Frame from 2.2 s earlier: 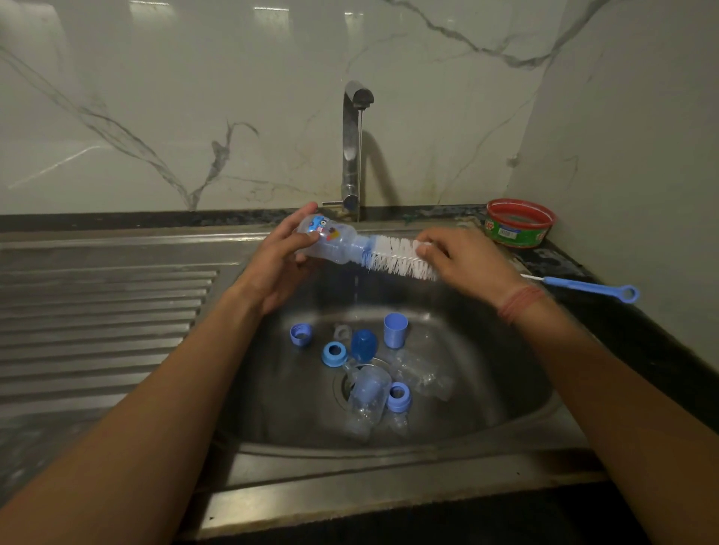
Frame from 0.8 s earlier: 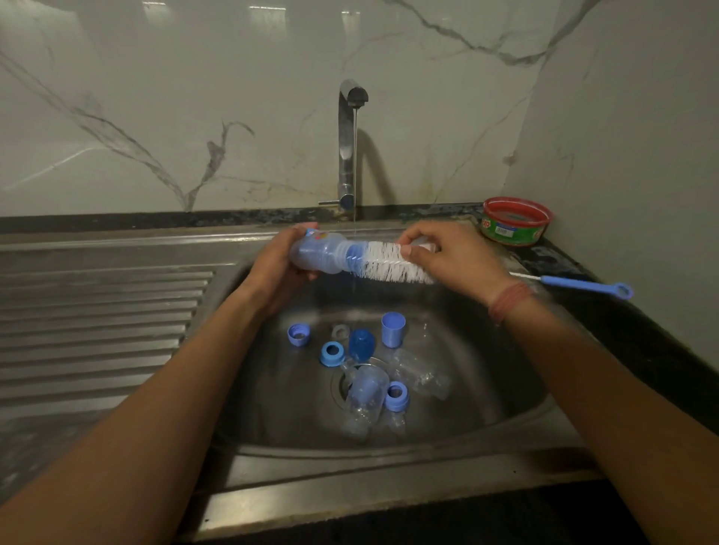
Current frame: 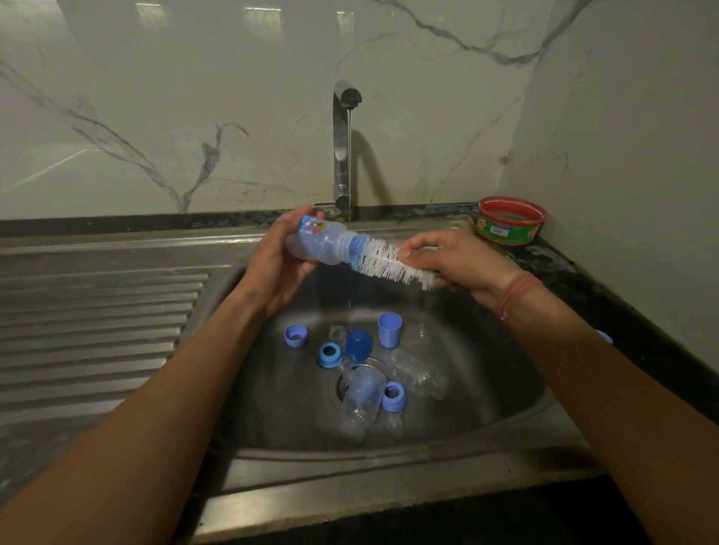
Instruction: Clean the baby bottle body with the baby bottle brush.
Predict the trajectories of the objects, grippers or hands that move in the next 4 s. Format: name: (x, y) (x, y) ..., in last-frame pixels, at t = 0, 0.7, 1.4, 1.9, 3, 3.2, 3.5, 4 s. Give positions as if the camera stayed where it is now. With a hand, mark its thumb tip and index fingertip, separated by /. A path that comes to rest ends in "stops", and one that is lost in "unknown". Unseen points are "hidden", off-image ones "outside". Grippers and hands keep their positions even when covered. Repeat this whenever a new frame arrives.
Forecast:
small clear baby bottle with cartoon print: (321, 240) (327, 244) (323, 251) (324, 268) (324, 260) (322, 263) (323, 245) (315, 233)
blue and white bottle brush: (393, 263) (397, 264) (393, 269) (383, 269) (383, 261) (380, 273) (387, 259) (382, 262)
left hand: (300, 217)/(314, 213) (304, 219)/(320, 219) (301, 224)/(321, 224) (310, 233)/(326, 243) (309, 229)/(318, 239) (308, 229)/(318, 234) (307, 222)/(324, 226) (296, 220)/(306, 205)
right hand: (398, 251)/(398, 250) (398, 253)/(400, 253) (395, 258)/(394, 257) (384, 261)/(385, 243) (383, 262)/(381, 240) (379, 263)/(378, 250) (388, 254)/(392, 240) (383, 253)/(385, 249)

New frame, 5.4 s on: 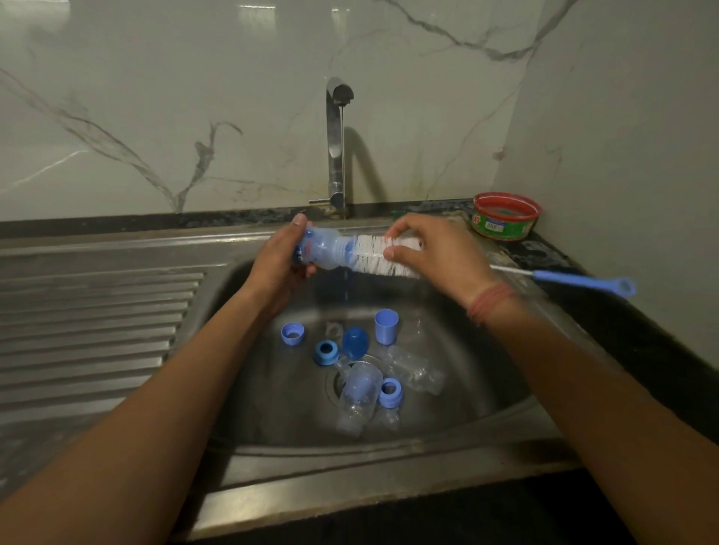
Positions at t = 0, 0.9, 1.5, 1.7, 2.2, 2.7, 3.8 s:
small clear baby bottle with cartoon print: (321, 247) (320, 242) (313, 226) (304, 224) (292, 223) (292, 221) (335, 226)
blue and white bottle brush: (384, 255) (382, 255) (385, 235) (391, 235) (394, 230) (399, 230) (387, 227)
left hand: (303, 220)/(318, 230) (303, 228)/(312, 221) (294, 213)/(302, 202) (285, 211)/(288, 200) (277, 213)/(275, 201) (273, 210)/(271, 192) (326, 222)/(332, 215)
right hand: (383, 251)/(386, 237) (384, 255)/(385, 233) (388, 232)/(394, 215) (393, 227)/(400, 215) (396, 229)/(402, 208) (404, 229)/(406, 210) (390, 237)/(384, 209)

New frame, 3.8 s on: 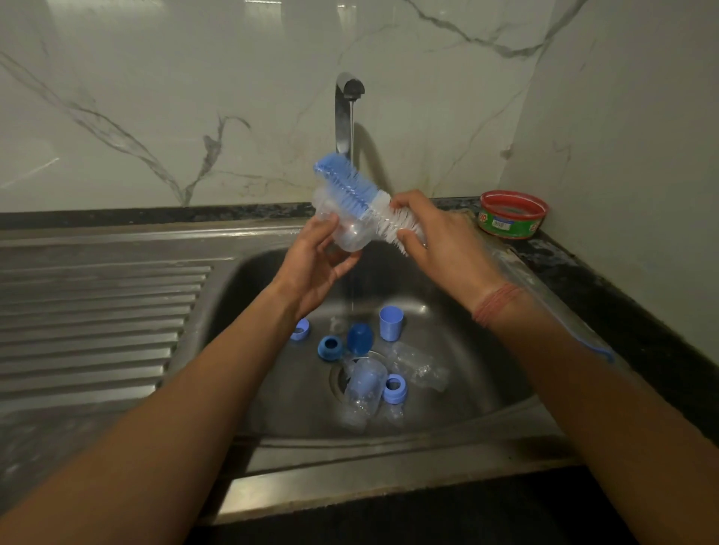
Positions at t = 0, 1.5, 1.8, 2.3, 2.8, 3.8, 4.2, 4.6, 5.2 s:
small clear baby bottle with cartoon print: (343, 221) (359, 237) (328, 237) (364, 265) (354, 248) (355, 250) (356, 240) (360, 241) (338, 236)
blue and white bottle brush: (395, 222) (393, 224) (379, 244) (440, 217) stops
left hand: (335, 217)/(340, 210) (355, 223)/(376, 223) (339, 233)/(343, 227) (380, 272)/(359, 252) (365, 239)/(348, 242) (363, 235)/(356, 240) (356, 223)/(346, 234) (360, 225)/(342, 227) (347, 236)/(328, 231)
right hand: (399, 233)/(393, 205) (396, 235)/(390, 207) (390, 248)/(379, 222) (453, 224)/(450, 201) stops

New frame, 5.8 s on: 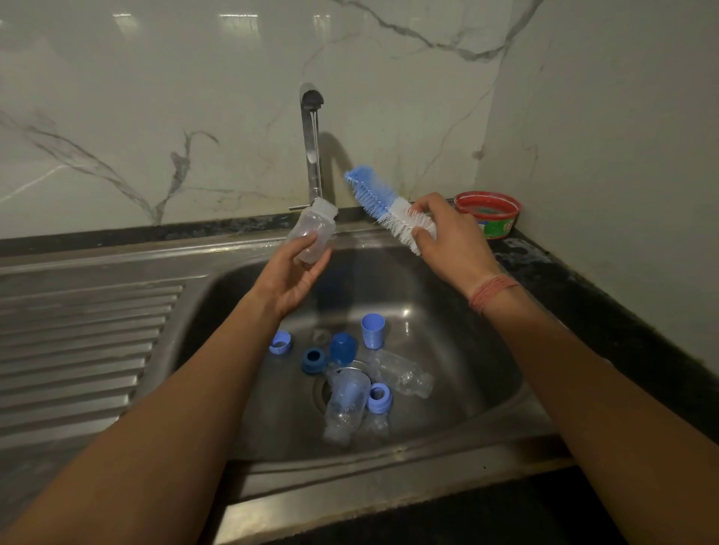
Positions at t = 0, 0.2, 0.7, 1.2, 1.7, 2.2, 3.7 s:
small clear baby bottle with cartoon print: (312, 230) (314, 232) (323, 243) (321, 244) (324, 248) (322, 254) (266, 338)
left hand: (315, 235)/(317, 233) (325, 251)/(309, 233) (335, 265)/(314, 238) (334, 262)/(312, 239) (338, 264)/(312, 242) (315, 272)/(312, 235) (296, 347)/(295, 308)

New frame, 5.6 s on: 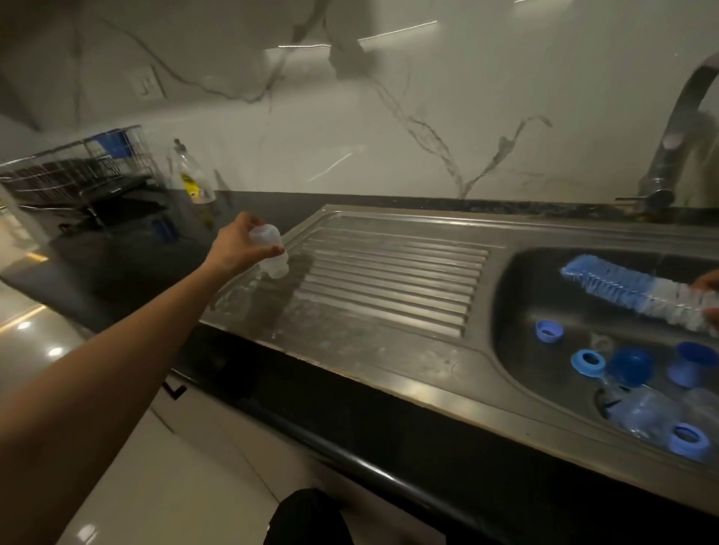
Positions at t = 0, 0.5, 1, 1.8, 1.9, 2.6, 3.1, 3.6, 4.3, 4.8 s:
blue and white bottle brush: hidden hidden (695, 304) outside outside outside outside outside outside outside
plain clear baby bottle: (645, 414) (645, 414) (645, 414) (645, 414) (645, 414) (660, 365) (658, 268) (701, 246) (648, 232) (708, 249)

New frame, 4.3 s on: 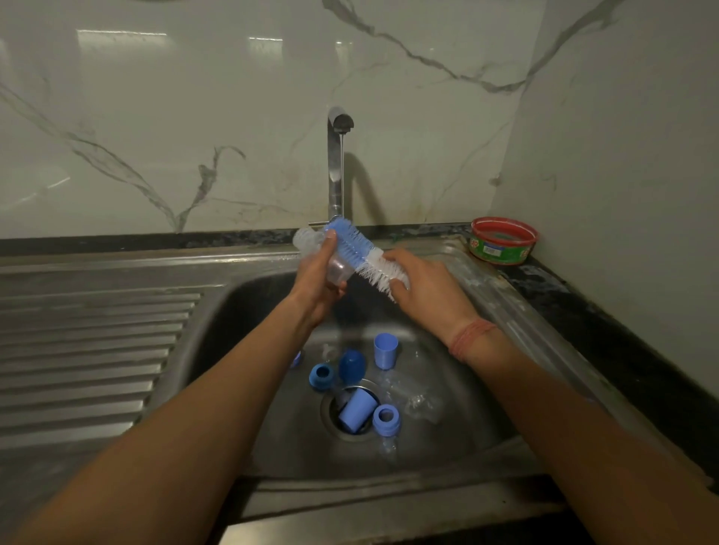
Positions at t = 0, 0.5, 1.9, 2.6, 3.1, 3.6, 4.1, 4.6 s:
blue and white bottle brush: (384, 272) (393, 260) (389, 263) (371, 267) (378, 263) (379, 255) (385, 258) (385, 260)
plain clear baby bottle: (324, 255) (360, 265) (342, 256) (324, 259) (336, 258) (355, 265) stops
left hand: (337, 235)/(345, 244) (357, 245)/(370, 251) (340, 236)/(351, 242) (318, 233)/(341, 243) (324, 234)/(348, 246) (358, 232)/(364, 246) (357, 253)/(363, 252) (361, 243)/(375, 253)
right hand: (395, 278)/(384, 250) (402, 268)/(395, 241) (404, 278)/(384, 248) (393, 290)/(365, 249) (397, 291)/(367, 253) (404, 286)/(376, 248) (403, 288)/(378, 250) (405, 290)/(386, 251)

